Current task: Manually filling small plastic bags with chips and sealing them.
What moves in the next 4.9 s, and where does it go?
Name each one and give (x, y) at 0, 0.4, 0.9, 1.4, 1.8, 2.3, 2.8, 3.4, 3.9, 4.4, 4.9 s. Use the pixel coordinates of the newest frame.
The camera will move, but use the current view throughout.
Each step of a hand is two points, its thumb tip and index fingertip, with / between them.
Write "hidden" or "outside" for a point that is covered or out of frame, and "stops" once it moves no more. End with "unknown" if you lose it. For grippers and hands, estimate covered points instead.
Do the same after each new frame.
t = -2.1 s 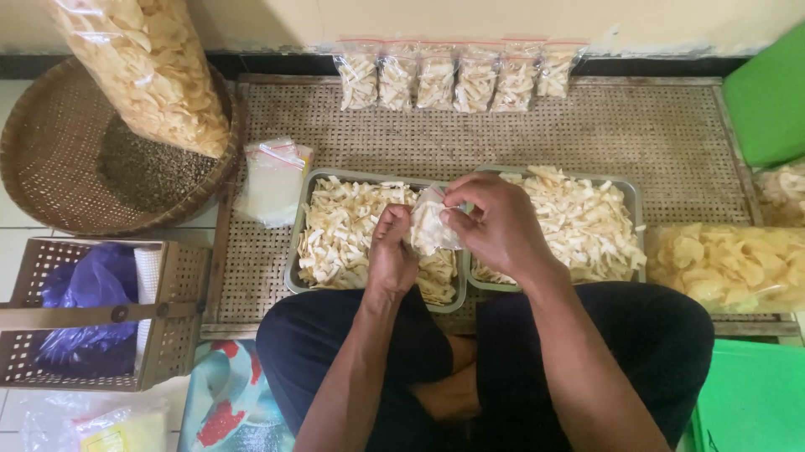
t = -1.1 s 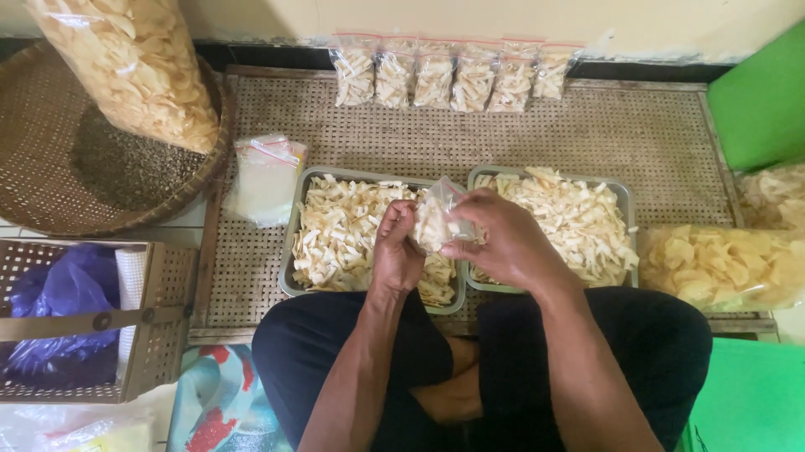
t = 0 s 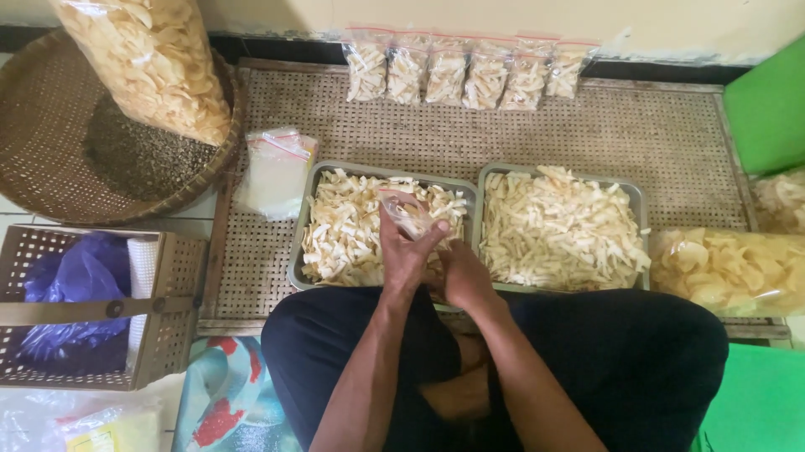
small clear zip bag of chips: (410, 216) (413, 200) (425, 214) (427, 221) (426, 214) (418, 207) (417, 209) (421, 210) (427, 217) stops
left hand: (442, 228)/(402, 202) (452, 216)/(413, 185) (449, 229)/(422, 195) (456, 233)/(433, 203) (456, 233)/(426, 200) (442, 221)/(407, 199) (438, 227)/(413, 205) (445, 224)/(412, 197) (455, 231)/(426, 204) (455, 229)/(432, 208) (451, 227)/(423, 201)
right hand: (434, 268)/(438, 251) (435, 259)/(438, 256) (480, 216)/(477, 204) (438, 215)/(419, 215) (439, 225)/(440, 227) (448, 199)/(448, 205) (426, 251)/(427, 240) (448, 241)/(449, 231) (442, 218)/(436, 208) (442, 216)/(435, 217) (433, 209)/(429, 225)

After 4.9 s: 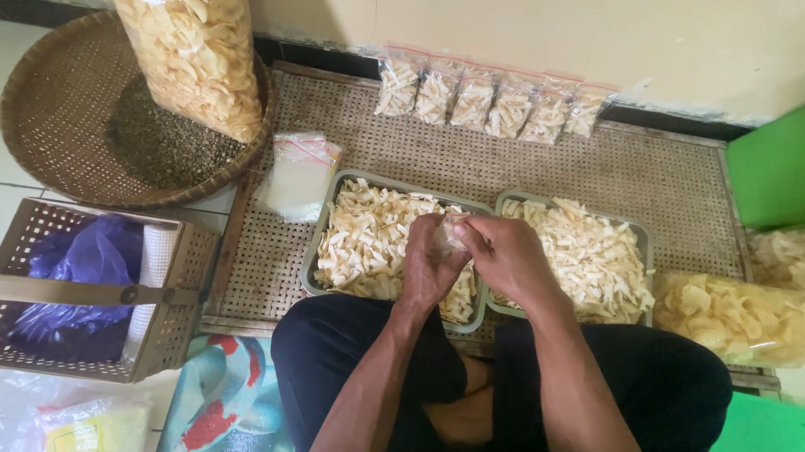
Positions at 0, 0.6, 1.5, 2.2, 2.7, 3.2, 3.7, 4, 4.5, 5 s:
small clear zip bag of chips: (449, 235) (456, 223) (461, 221) (445, 230) (429, 226) (434, 232) (454, 238) (453, 241) (456, 242) (459, 245)
left hand: (473, 247)/(448, 219) (450, 230)/(443, 212) (443, 227)/(439, 213) (472, 251)/(448, 217) (462, 236)/(420, 209) (468, 242)/(433, 217) (479, 254)/(453, 221) (474, 255)/(450, 222) (478, 253)/(454, 220) (480, 257)/(462, 223)
right hand: (463, 227)/(457, 242) (489, 218)/(481, 229) (488, 228)/(486, 218) (462, 233)/(452, 219) (439, 296)/(442, 278) (468, 276)/(465, 268) (476, 233)/(478, 221) (467, 231)/(470, 223) (472, 238)/(479, 229) (470, 244)/(468, 236)

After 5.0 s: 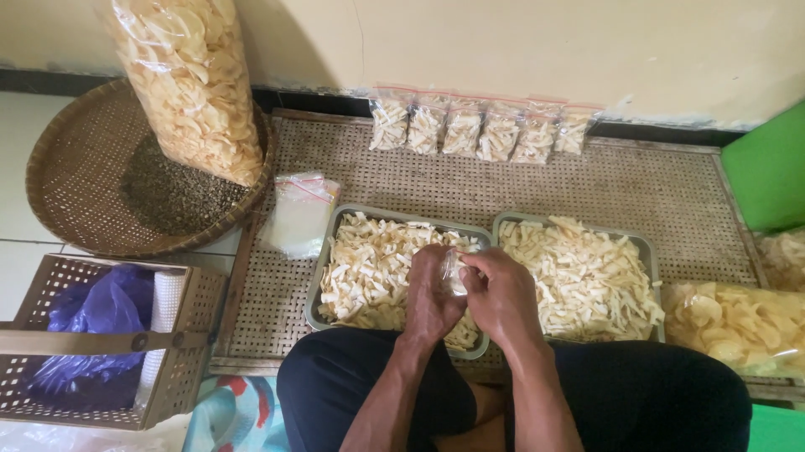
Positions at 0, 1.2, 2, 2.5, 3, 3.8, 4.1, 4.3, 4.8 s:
small clear zip bag of chips: (454, 271) (465, 246) (450, 242) (413, 235) (437, 249) (445, 251) (452, 259) stops
left hand: (477, 282)/(456, 250) (466, 272)/(440, 240) (495, 260)/(461, 230) (449, 253)/(408, 227) (468, 266)/(434, 238) (475, 267)/(448, 237) (477, 275)/(454, 244) (477, 278)/(453, 244) (474, 275)/(449, 238)
right hand: (464, 270)/(462, 262) (501, 240)/(497, 240) (466, 241)/(461, 246) (448, 318)/(448, 300) (443, 307)/(449, 293) (497, 275)/(501, 268) (469, 268)/(463, 261) (476, 256)/(467, 252) (473, 249)/(468, 246)

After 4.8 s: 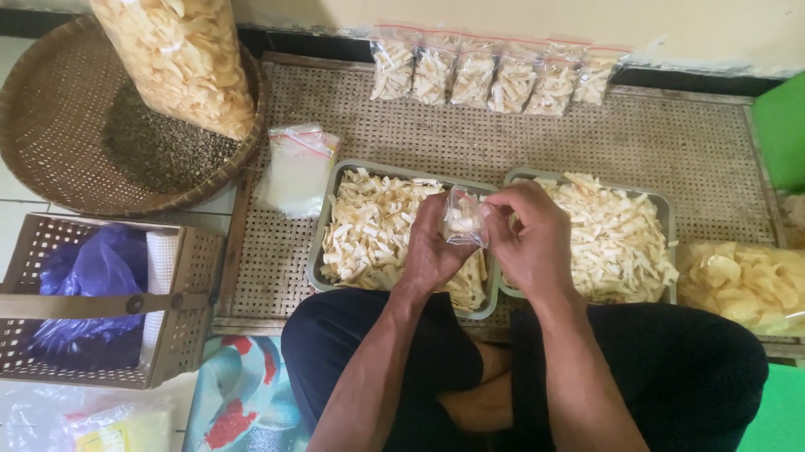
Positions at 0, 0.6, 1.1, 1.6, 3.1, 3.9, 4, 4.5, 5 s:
small clear zip bag of chips: (464, 218) (457, 214) (457, 215) (461, 215) (464, 219) (492, 222) (491, 216) (477, 217) (484, 242)
left hand: (487, 237)/(462, 197) (480, 230)/(453, 200) (486, 230)/(457, 201) (488, 229)/(459, 197) (491, 243)/(465, 194) (496, 240)/(478, 217) (497, 246)/(480, 218) (511, 262)/(483, 198) (500, 271)/(502, 226)
right hand: (490, 208)/(484, 204) (457, 293)/(460, 282) (461, 287)/(467, 277) (491, 260)/(491, 256) (484, 228)/(475, 220) (523, 210)/(523, 208) (521, 210)/(520, 205) (477, 235)/(473, 231) (505, 239)/(506, 236)

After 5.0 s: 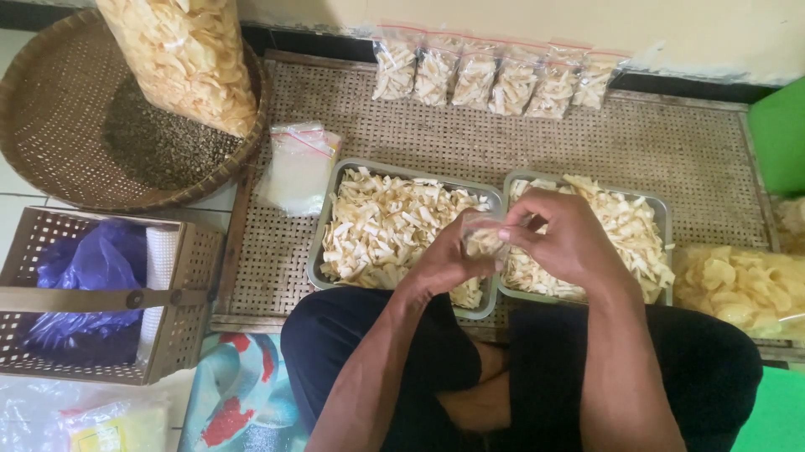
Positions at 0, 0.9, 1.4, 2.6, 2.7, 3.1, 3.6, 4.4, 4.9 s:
small clear zip bag of chips: (484, 239) (460, 210) (459, 220) (473, 243) (473, 242) (475, 237) (480, 231) (480, 239) (470, 214)
left hand: (500, 268)/(502, 223) (489, 244)/(468, 185) (492, 250)/(477, 203) (494, 268)/(489, 233) (494, 270)/(489, 233) (497, 266)/(488, 228) (496, 263)/(490, 227) (496, 262)/(496, 232) (491, 240)/(480, 212)
right hand: (506, 236)/(507, 233) (469, 290)/(455, 267) (467, 275)/(466, 269) (486, 245)/(479, 257) (495, 251)/(478, 255) (493, 247)/(477, 229) (495, 225)/(489, 224) (493, 218)/(490, 221) (511, 223)/(509, 219)

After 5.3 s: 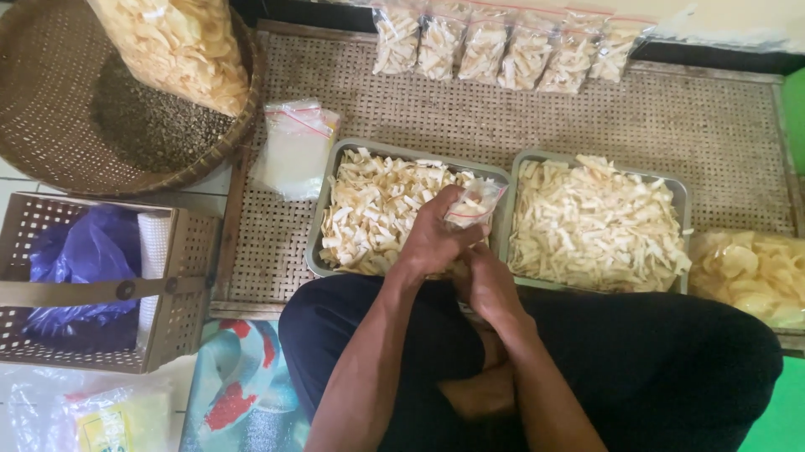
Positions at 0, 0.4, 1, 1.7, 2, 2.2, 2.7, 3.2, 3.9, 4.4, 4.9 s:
small clear zip bag of chips: (475, 205) (472, 203) (475, 203) (474, 219) (475, 222) (477, 225) (497, 227) (507, 239) (514, 229) (521, 187) (524, 172)
left hand: (488, 232)/(480, 204) (489, 225)/(478, 198) (489, 225)/(479, 198) (497, 247)/(489, 215) (496, 244)/(492, 214) (496, 250)/(496, 216) (506, 261)/(506, 217) (505, 264)/(510, 230) (501, 215)/(504, 209) (510, 154)/(513, 156) (506, 143)/(509, 142)
right hand: (450, 268)/(447, 257) (451, 270)/(453, 266) (524, 234)/(534, 227) (484, 214)/(474, 225) (482, 218)/(466, 218) (485, 220)/(477, 212) (519, 224)/(502, 209) (515, 226)/(502, 229) (531, 227)/(534, 218) (544, 176)/(547, 173) (543, 156)/(547, 154)

